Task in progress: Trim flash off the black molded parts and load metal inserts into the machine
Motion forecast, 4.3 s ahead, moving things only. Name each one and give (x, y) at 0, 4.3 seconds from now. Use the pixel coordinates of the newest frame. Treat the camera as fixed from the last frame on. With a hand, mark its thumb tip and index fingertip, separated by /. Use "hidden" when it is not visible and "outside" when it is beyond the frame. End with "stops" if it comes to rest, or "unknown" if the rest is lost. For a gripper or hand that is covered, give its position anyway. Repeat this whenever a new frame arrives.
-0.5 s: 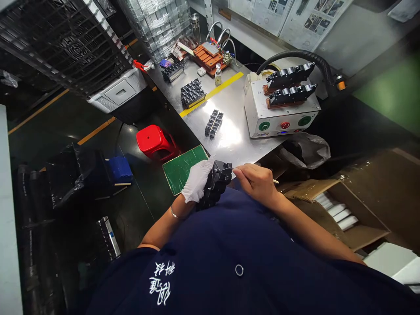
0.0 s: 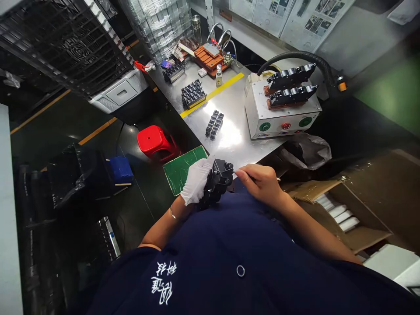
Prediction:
black molded plastic part: (217, 182) (207, 121)
thin metal trimming knife: (255, 175) (236, 149)
left hand: (220, 150)/(214, 168) (210, 127)/(204, 127)
right hand: (237, 173)/(238, 181) (226, 162)/(227, 163)

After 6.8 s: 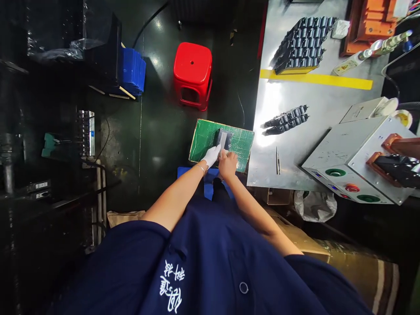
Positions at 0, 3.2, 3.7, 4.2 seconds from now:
black molded plastic part: (223, 141) (230, 164) hidden hidden
left hand: (222, 146)/(221, 153) (300, 216)/(287, 211) unknown
right hand: (221, 163)/(222, 155) (285, 208)/(274, 195) (385, 313)/(374, 284) unknown

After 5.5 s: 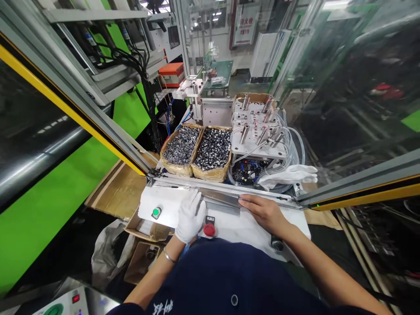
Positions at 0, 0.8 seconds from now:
flat gray metal strip: (221, 199) (232, 182)
right hand: (250, 205)/(238, 203) (242, 174)/(246, 176)

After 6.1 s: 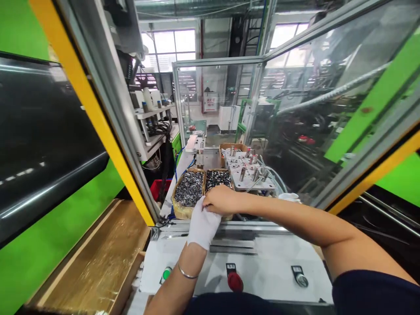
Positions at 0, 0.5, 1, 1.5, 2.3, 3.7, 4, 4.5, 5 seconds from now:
handful of small metal inserts: (205, 207) (237, 217) (235, 220) (234, 218) (231, 212) (230, 208) (224, 208) (214, 209) hidden
left hand: (206, 197)/(207, 196) (237, 204)/(238, 194) (233, 206)/(239, 204) (234, 206)/(239, 204) (224, 200)/(231, 197) (217, 195)/(227, 193) (216, 199)/(221, 195) (211, 200)/(216, 194) (218, 203)/(219, 196)
right hand: (208, 210)/(205, 211) (243, 210)/(240, 211) (261, 166)/(256, 170) (260, 167)/(254, 169) (259, 168)/(259, 170) (240, 202)/(238, 202) (230, 217)/(228, 218) (254, 155)/(253, 156) (254, 149)/(250, 148)

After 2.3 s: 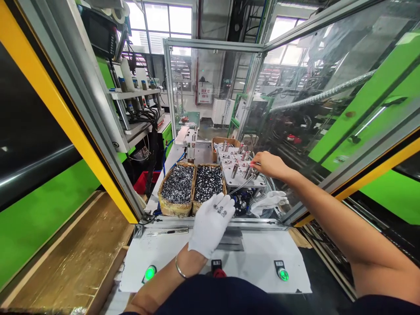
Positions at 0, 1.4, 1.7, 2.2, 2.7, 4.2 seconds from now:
handful of small metal inserts: (220, 210) (220, 207) (213, 206) (203, 206) hidden (203, 197)
left hand: (214, 198)/(221, 195) (207, 192)/(218, 190) (206, 196)/(211, 192) (200, 197)/(205, 191) (208, 200)/(209, 193) unknown
right hand: (251, 165)/(251, 167) (230, 200)/(228, 200) (218, 215)/(217, 216) (247, 151)/(245, 152) (247, 144)/(243, 144) (205, 198)/(202, 199)

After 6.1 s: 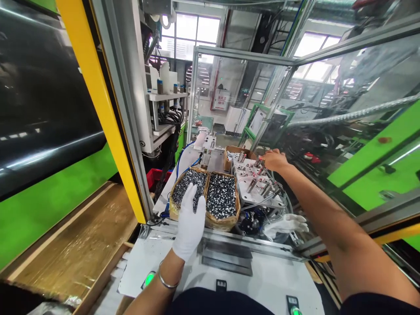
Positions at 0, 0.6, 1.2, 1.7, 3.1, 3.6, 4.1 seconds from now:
left hand: (202, 197)/(197, 186) (201, 197)/(196, 185) (210, 198)/(208, 188) (212, 186)/(220, 186) (221, 193)/(222, 190) (220, 185)/(224, 191) (222, 191)/(221, 189)
right hand: (263, 163)/(258, 164) (226, 215)/(218, 205) (222, 208)/(218, 206) (218, 193)/(215, 195) (249, 163)/(245, 164) (230, 172)/(228, 174) (242, 165)/(239, 165)

